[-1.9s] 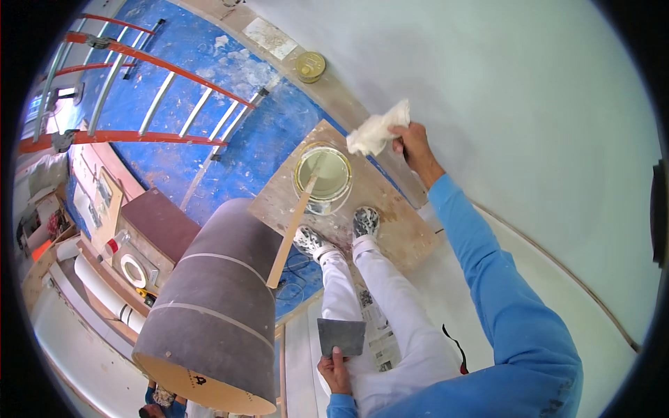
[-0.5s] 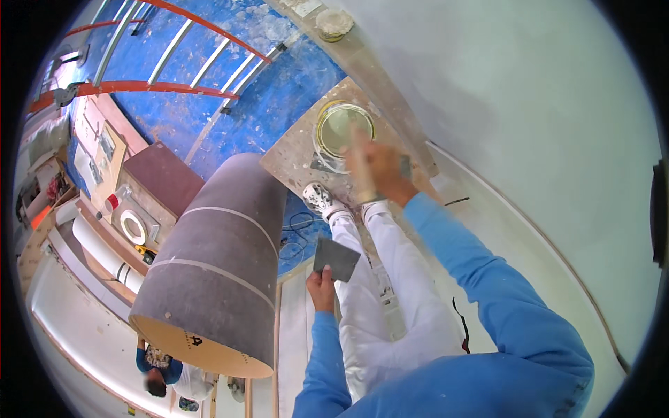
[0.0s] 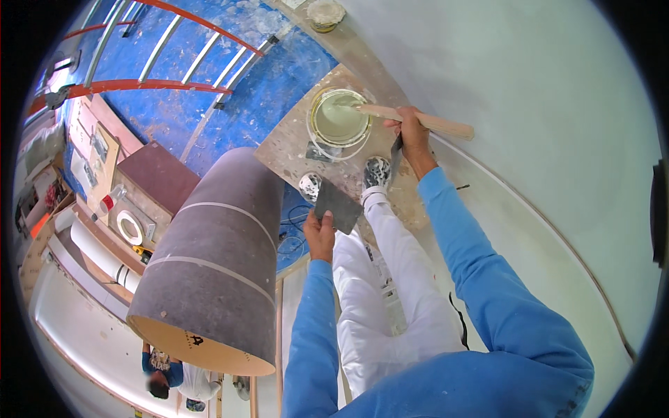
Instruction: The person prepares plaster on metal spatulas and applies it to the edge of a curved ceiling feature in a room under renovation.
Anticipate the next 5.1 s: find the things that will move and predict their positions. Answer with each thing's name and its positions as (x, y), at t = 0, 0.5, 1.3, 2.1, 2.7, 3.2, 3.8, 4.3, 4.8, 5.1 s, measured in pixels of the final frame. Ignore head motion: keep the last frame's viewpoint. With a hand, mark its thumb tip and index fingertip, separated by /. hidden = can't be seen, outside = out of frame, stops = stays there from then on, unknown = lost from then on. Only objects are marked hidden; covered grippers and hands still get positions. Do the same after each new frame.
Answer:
long wooden stirring stick: (406, 117) (423, 148) (421, 153) (410, 142) (422, 134) (456, 164) (420, 202) (422, 200) (397, 145) (394, 143)
flat rectangular metal spatula: (338, 207) (333, 189) (348, 210) (345, 206) (337, 181) (340, 152) (338, 141) (339, 146) (342, 139) (325, 143)
flat rectangular metal spatula: (396, 153) (434, 193) (431, 196) (419, 184) (442, 182) (493, 230) (455, 276) (435, 258) (389, 188) (462, 235)
left hand: (329, 213)/(326, 208) (325, 196)/(319, 189) (339, 218)/(335, 215) (335, 215)/(333, 211) (322, 186)/(319, 178) (326, 157)/(322, 147) (324, 150)/(318, 143) (323, 150)/(321, 143) (324, 138)/(324, 131) (306, 144)/(303, 132)
right hand: (398, 109)/(394, 112) (420, 142)/(416, 145) (411, 142)/(410, 144) (401, 132)/(397, 132) (443, 128)/(431, 136) (505, 178)/(488, 179) (442, 242)/(444, 217) (437, 220)/(436, 205) (387, 138)/(389, 140) (449, 183)/(436, 202)

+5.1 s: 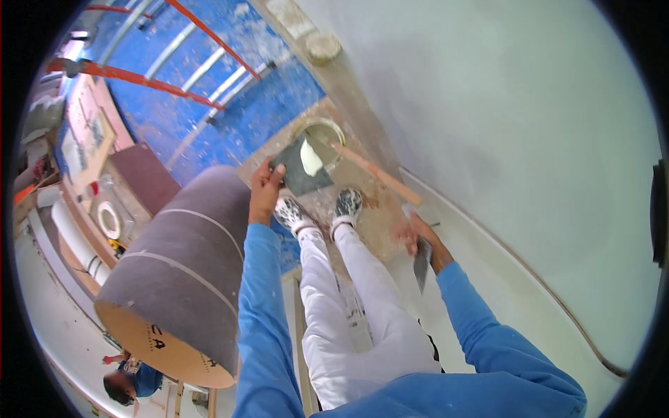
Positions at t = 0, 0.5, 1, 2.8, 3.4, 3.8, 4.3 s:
flat rectangular metal spatula: (301, 166) hidden hidden (568, 392) (559, 397) (559, 379) (553, 377)
flat rectangular metal spatula: (421, 261) (454, 324) (547, 388) (530, 366) (523, 382) (514, 412) (517, 415)
right hand: (411, 212)/(398, 230) (479, 304)/(457, 306) (560, 383)/(561, 373) (523, 374)/(533, 362) (523, 388)/(528, 374) (517, 411)/(513, 413) (521, 415)/(519, 412)

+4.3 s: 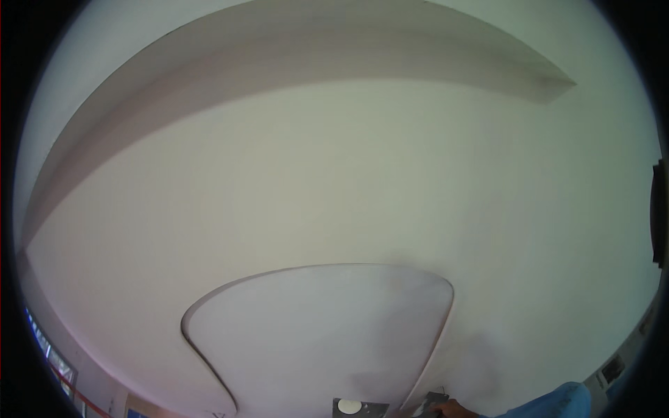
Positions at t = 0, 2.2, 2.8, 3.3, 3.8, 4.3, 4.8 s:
flat rectangular metal spatula: (359, 410) hidden hidden (300, 363) (299, 346) (299, 325) (299, 299)
flat rectangular metal spatula: (430, 405) (555, 102) hidden hidden hidden hidden (363, 300)
left hand: outside (329, 388)/(332, 385) (302, 395)/(308, 392) (303, 376)/(311, 373) (312, 371)/(319, 369) (306, 359)/(313, 351) (284, 311)/(289, 307)
right hand: (431, 401)/(429, 403) (571, 99)/(568, 20) unknown

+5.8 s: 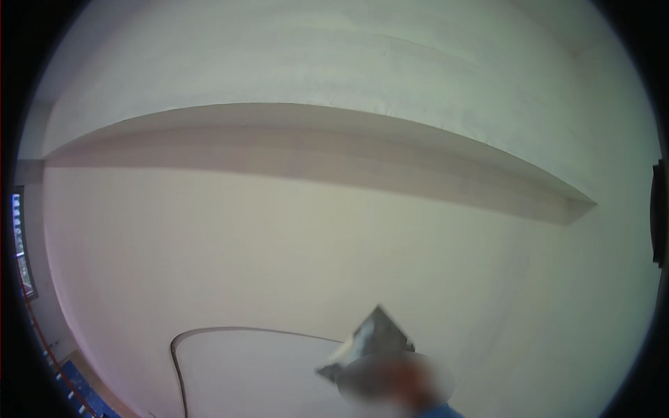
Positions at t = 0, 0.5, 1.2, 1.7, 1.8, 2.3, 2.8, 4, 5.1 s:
flat rectangular metal spatula: (366, 348) (384, 231) (380, 241) (381, 239) (378, 246) (404, 269) (402, 266) (402, 267) (434, 261)
right hand: (384, 366)/(372, 336) (389, 235)/(387, 218) (381, 245)/(378, 235) (383, 241)/(382, 223) (382, 248)/(383, 229) (431, 284)/(423, 257) (406, 268)/(410, 253) (407, 267)/(415, 248) (440, 263)/(445, 249)

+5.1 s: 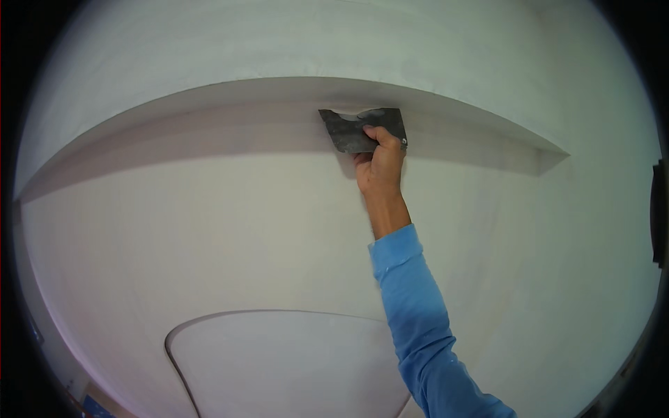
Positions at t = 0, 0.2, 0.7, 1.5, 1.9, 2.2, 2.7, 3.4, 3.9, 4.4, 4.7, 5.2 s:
flat rectangular metal spatula: hidden hidden hidden outside (288, 407) (295, 410) (267, 392) hidden hidden hidden hidden hidden
flat rectangular metal spatula: (364, 130) (360, 126) (358, 125) (346, 321) (306, 399) (312, 397) (346, 394) (321, 352) (294, 188) (288, 188) (292, 173) (292, 185)
left hand: outside outside outside outside/(285, 413) (263, 406)/(270, 397) (268, 407)/(276, 400) (251, 397)/(259, 392) outside outside outside stops
right hand: (369, 127)/(374, 118) (362, 121)/(366, 112) (361, 118)/(369, 107) (348, 334)/(347, 323) (324, 412)/(297, 387) (326, 414)/(305, 392) (350, 394)/(347, 384) (329, 362)/(329, 336) (300, 190)/(304, 178) (295, 190)/(297, 179) (295, 177)/(300, 166) (298, 180)/(307, 165)

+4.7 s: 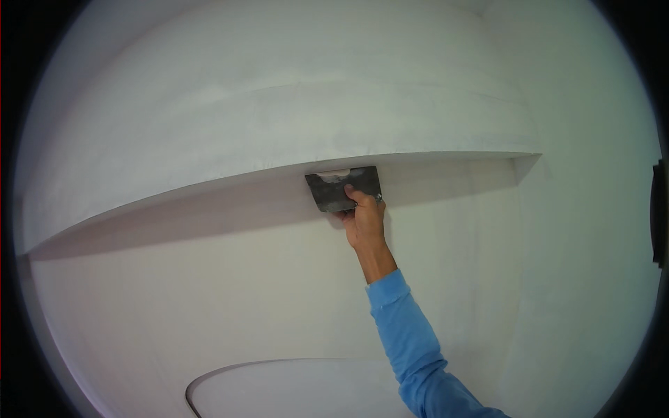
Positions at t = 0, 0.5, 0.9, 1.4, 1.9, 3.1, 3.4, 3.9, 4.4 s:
flat rectangular metal spatula: (344, 188) (345, 197) (351, 196) (355, 205) (358, 201) (359, 248) (359, 236) (355, 232) (356, 237)
right hand: (348, 190)/(348, 183) (351, 191)/(353, 181) (365, 189)/(362, 182) (364, 203)/(365, 196) (361, 196)/(363, 189) (367, 247)/(369, 236) (366, 234)/(370, 225) (359, 227)/(364, 218) (366, 232)/(368, 224)

